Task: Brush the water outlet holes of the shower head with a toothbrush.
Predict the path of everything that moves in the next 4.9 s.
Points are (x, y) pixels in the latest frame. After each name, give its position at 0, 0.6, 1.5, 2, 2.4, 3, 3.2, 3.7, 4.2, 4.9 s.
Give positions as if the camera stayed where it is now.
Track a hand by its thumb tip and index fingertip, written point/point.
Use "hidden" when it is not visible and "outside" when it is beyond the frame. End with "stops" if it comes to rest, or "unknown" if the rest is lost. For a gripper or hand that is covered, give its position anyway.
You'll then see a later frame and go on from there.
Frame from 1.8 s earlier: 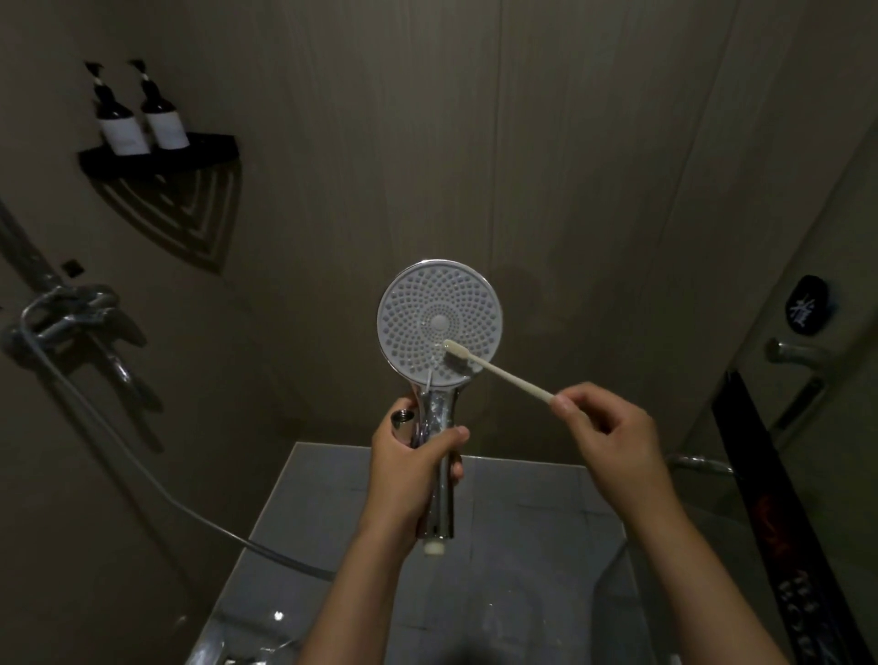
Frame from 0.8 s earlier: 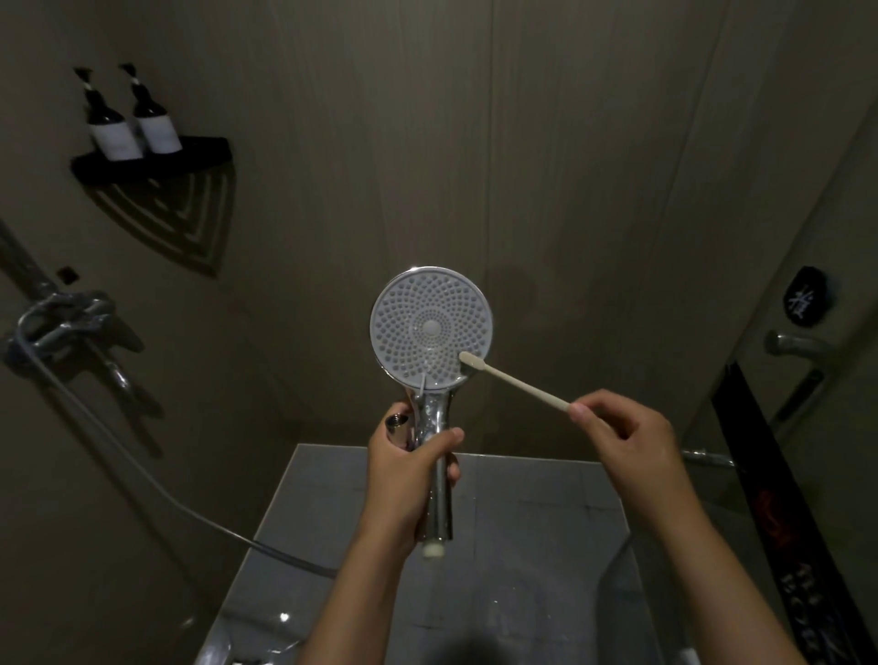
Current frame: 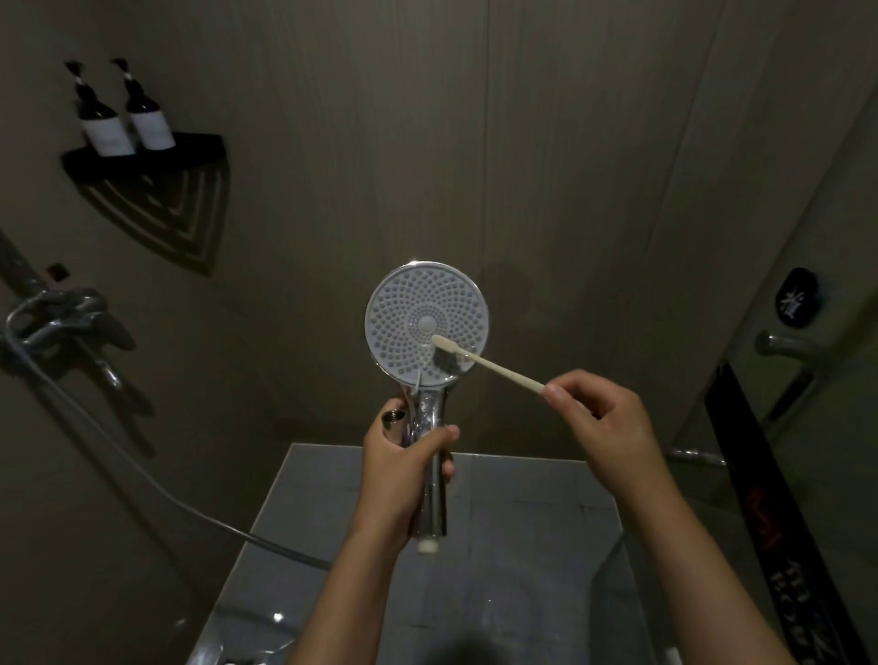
cream toothbrush: (508, 373) (514, 374) (502, 373) (503, 378) (464, 404) (456, 393) (443, 402) (449, 392) (476, 372) (480, 366)
metal shower hose: (246, 536) (245, 539) (246, 543) (247, 536) (248, 541) (242, 547) (242, 547) (238, 554) (237, 553) (232, 560)
left hand: (455, 428)/(428, 418) (453, 427)/(429, 413) (464, 431)/(441, 409) (460, 427)/(437, 413) (462, 430)/(443, 413) (459, 432)/(440, 420) (461, 433)/(446, 421) (457, 434)/(441, 427) (455, 437)/(439, 424) (452, 440)/(428, 432)
right hand: (543, 388)/(538, 404) (549, 389)/(545, 406) (536, 388)/(531, 405) (534, 400)/(526, 421) (493, 423)/(492, 446) (484, 415)/(477, 440) (470, 418)/(460, 446) (475, 416)/(468, 446) (496, 400)/(485, 428) (505, 393)/(490, 419)

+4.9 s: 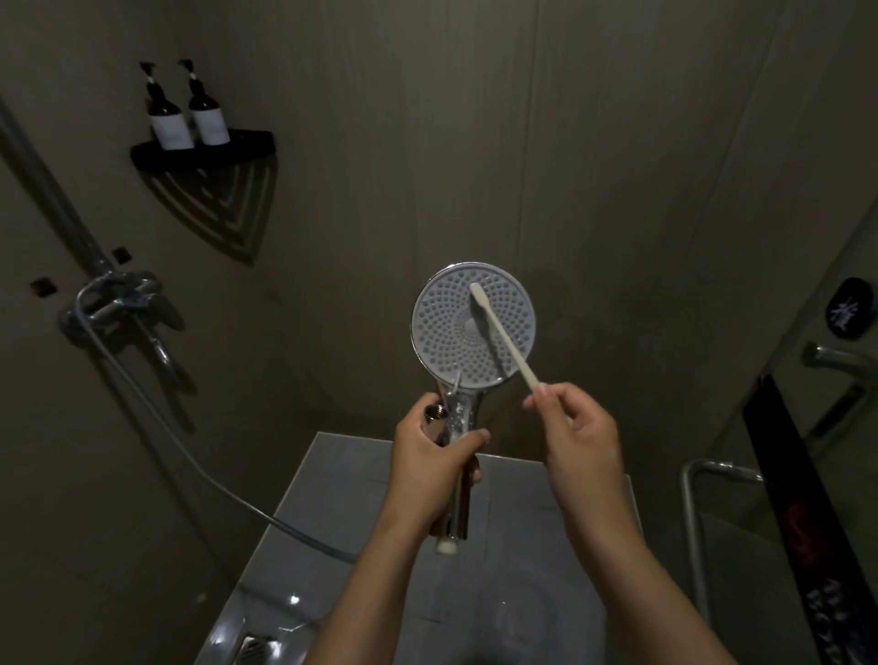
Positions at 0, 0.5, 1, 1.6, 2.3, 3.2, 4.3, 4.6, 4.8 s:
chrome shower head: (468, 367) (472, 378) (480, 380) (482, 371) (472, 372) (452, 369) (440, 355) (438, 350) (446, 352)
cream toothbrush: (517, 357) (471, 382) (502, 364) (533, 334) (522, 345) (478, 385) (483, 392) (523, 360) (477, 386)
left hand: (484, 428)/(461, 420) (485, 440)/(472, 426) (495, 441)/(483, 419) (497, 430)/(478, 415) (485, 434)/(468, 424) (475, 429)/(458, 415) (466, 417)/(444, 409) (463, 410)/(441, 400) (471, 413)/(451, 403)
right hand: (540, 384)/(524, 409) (492, 406)/(481, 431) (519, 391)/(505, 416) (556, 364)/(538, 386) (544, 370)/(531, 395) (504, 404)/(495, 433) (510, 415)/(502, 440) (547, 384)/(534, 409) (506, 405)/(499, 431)

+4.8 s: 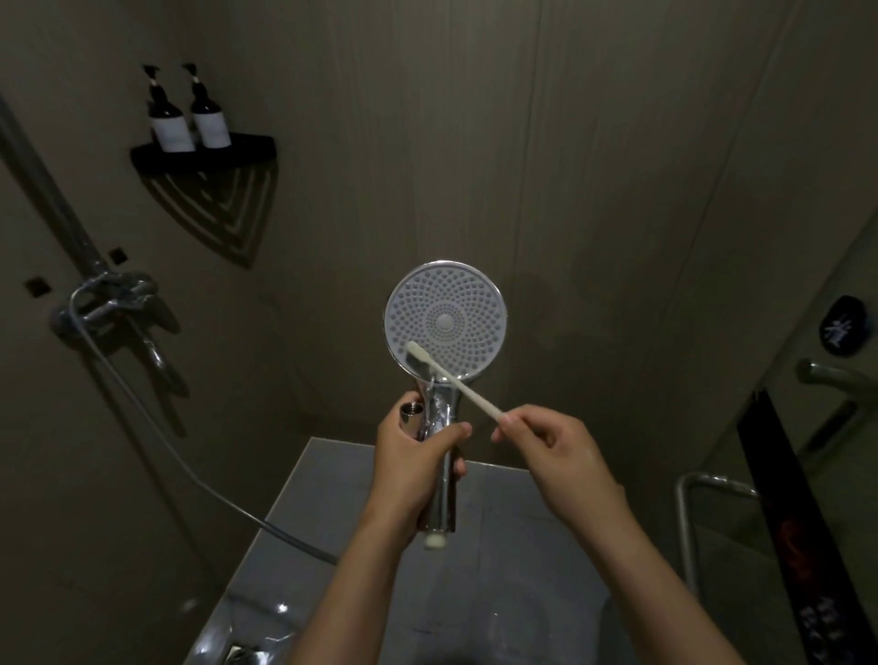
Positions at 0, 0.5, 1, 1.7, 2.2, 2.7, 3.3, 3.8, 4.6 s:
chrome shower head: (443, 362) (452, 362) (441, 366) (422, 355) (409, 370) (394, 373) (400, 379) (381, 388) (355, 386)
cream toothbrush: (473, 396) (519, 345) (548, 339) (469, 412) (464, 488) (477, 496) (477, 494) (484, 453) (477, 444)
metal shower hose: (266, 524) (267, 521) (265, 528) (268, 530) (258, 549) (259, 548) (261, 553) (263, 546) (272, 539)
left hand: (467, 423)/(448, 413) (470, 425)/(451, 412) (456, 403)/(451, 412) (445, 403)/(433, 400) (431, 406)/(425, 406) (418, 404)/(412, 409) (423, 410)/(416, 410) (404, 394)/(405, 405) (384, 378)/(392, 392)
right hand: (503, 416)/(495, 443) (544, 368)/(533, 394) (567, 367)/(547, 388) (505, 411)/(533, 470) (499, 482)/(546, 512) (508, 492)/(562, 518) (508, 490)/(560, 518) (516, 454)/(566, 494) (507, 447)/(563, 484)

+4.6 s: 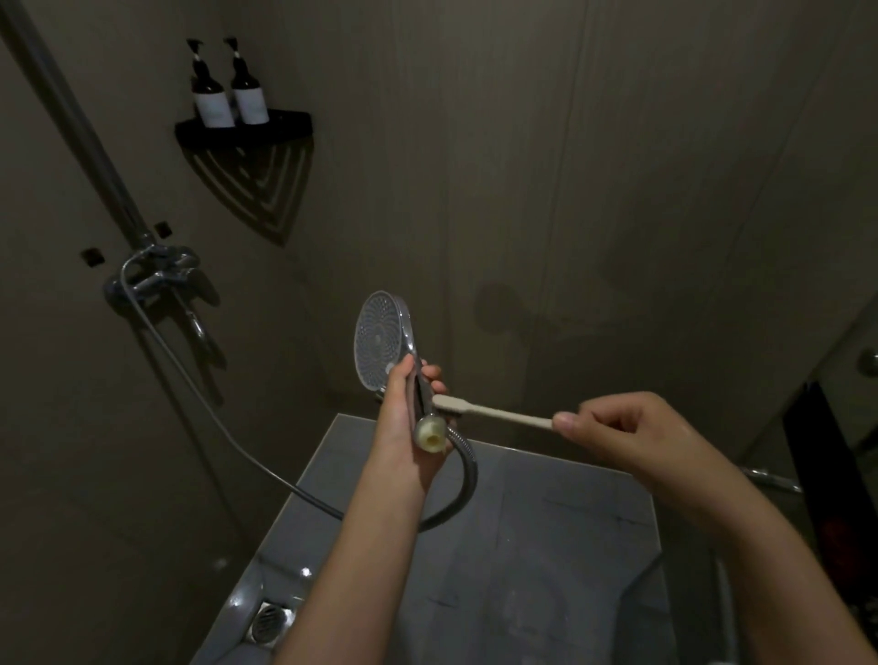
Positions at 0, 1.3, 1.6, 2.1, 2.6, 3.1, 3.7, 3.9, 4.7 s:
chrome shower head: (392, 358) (422, 386) (415, 390) (429, 394) (426, 391) (413, 394) (457, 398) (459, 398) (452, 395)
cream toothbrush: (517, 417) (504, 398) (534, 392) (504, 399) (512, 404) (516, 424) (512, 444) (529, 430) (529, 424)
metal shower hose: (313, 499) (316, 500) (314, 497) (322, 498) (318, 499) (305, 490) (294, 516) stops
left hand: (421, 351)/(429, 365) (435, 376)/(437, 380) (422, 379)/(424, 385) (440, 375)/(439, 380) (445, 381)/(444, 380) (434, 386)/(428, 388) (471, 409)/(469, 417) (475, 412)/(472, 421) (468, 416)/(469, 417)
right hand: (549, 421)/(605, 461) (534, 407)/(530, 408) (564, 410)/(561, 414) (538, 407)/(530, 401) (549, 411)/(538, 401) (547, 434)/(542, 424) (548, 451)/(533, 428) (561, 435)/(553, 421) (574, 439)/(562, 439)

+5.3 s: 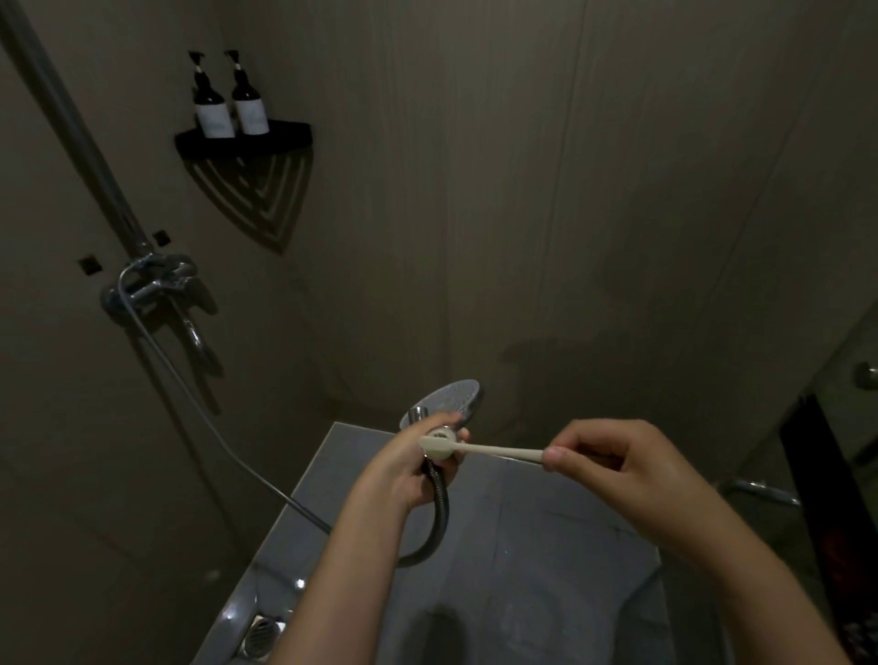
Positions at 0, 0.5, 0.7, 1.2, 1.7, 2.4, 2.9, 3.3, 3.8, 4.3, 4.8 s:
chrome shower head: (442, 410) (435, 395) (435, 389) (433, 393) (458, 394) (447, 396) (451, 394) (449, 397) (447, 398) (433, 380) (451, 326)
cream toothbrush: (513, 452) (526, 466) (522, 482) (525, 446) (501, 456) (504, 442) (509, 435) (502, 448) (513, 431) (542, 385) (555, 379)
left hand: (466, 420)/(463, 428) (465, 411)/(461, 413) (464, 404)/(460, 411) (458, 401)/(460, 408) (469, 402)/(476, 412) (459, 406)/(464, 411) (463, 405)/(467, 411) (461, 406)/(463, 413) (461, 405)/(467, 411) (459, 393)/(469, 399) (488, 361)/(486, 350)
right hand: (537, 451)/(539, 471) (567, 468)/(566, 486) (550, 474)/(558, 492) (565, 449)/(561, 468) (534, 453)/(536, 474) (537, 445)/(538, 466) (548, 441)/(543, 459) (534, 450)/(538, 470) (546, 435)/(544, 450) (566, 408)/(561, 426) (569, 411)/(562, 430)

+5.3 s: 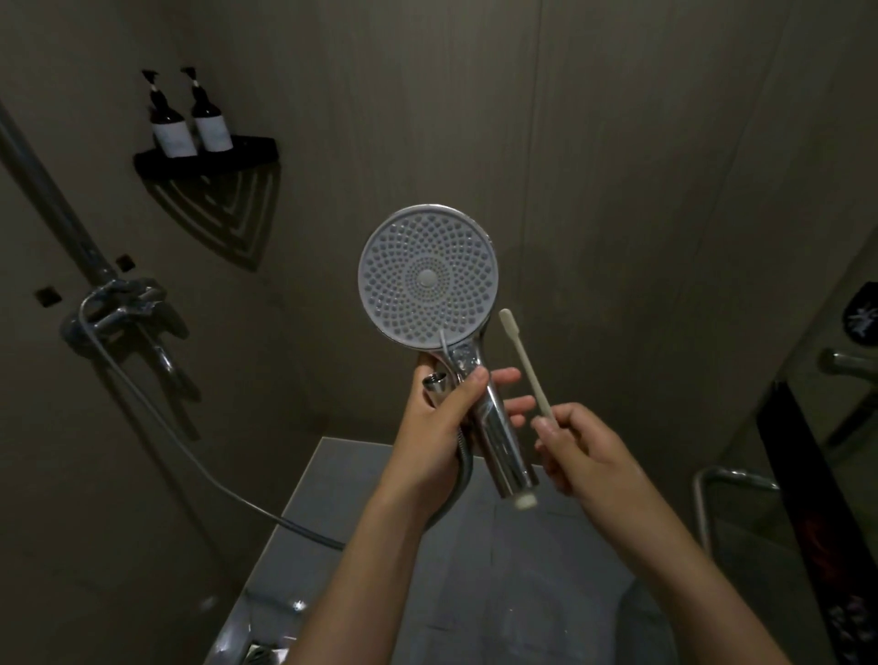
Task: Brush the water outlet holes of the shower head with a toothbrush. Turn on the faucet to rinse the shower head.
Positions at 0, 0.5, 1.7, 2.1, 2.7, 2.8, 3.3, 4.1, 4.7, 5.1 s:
chrome shower head: (446, 326) (462, 326) (394, 343) (330, 353) (232, 324) (226, 331) (240, 328) (229, 362) (224, 371) (205, 383)
cream toothbrush: (538, 389) (544, 393) (464, 387) (395, 388) (271, 343) (263, 345) (272, 336) (251, 373) (248, 381) (229, 390)
metal shower hose: (288, 524) (302, 508) (293, 476) (254, 474) (175, 402) (178, 395) (220, 390) (182, 391) (173, 404) (153, 428)
left hand: (489, 367)/(478, 346) (500, 369)/(490, 355) (425, 373)/(418, 365) (357, 378)/(356, 374) (249, 343)/(256, 343) (241, 346)/(253, 351) (198, 343)/(196, 340) (177, 326)/(184, 331) (161, 340)/(170, 340) (129, 359)/(140, 359)
right hand: (531, 420)/(522, 431) (535, 420)/(524, 437) (430, 408)/(419, 421) (352, 416)/(356, 421) (241, 360)/(243, 365) (236, 362)/(236, 366) (252, 349)/(256, 355) (229, 383)/(233, 388) (225, 392)/(230, 398) (210, 401)/(205, 409)

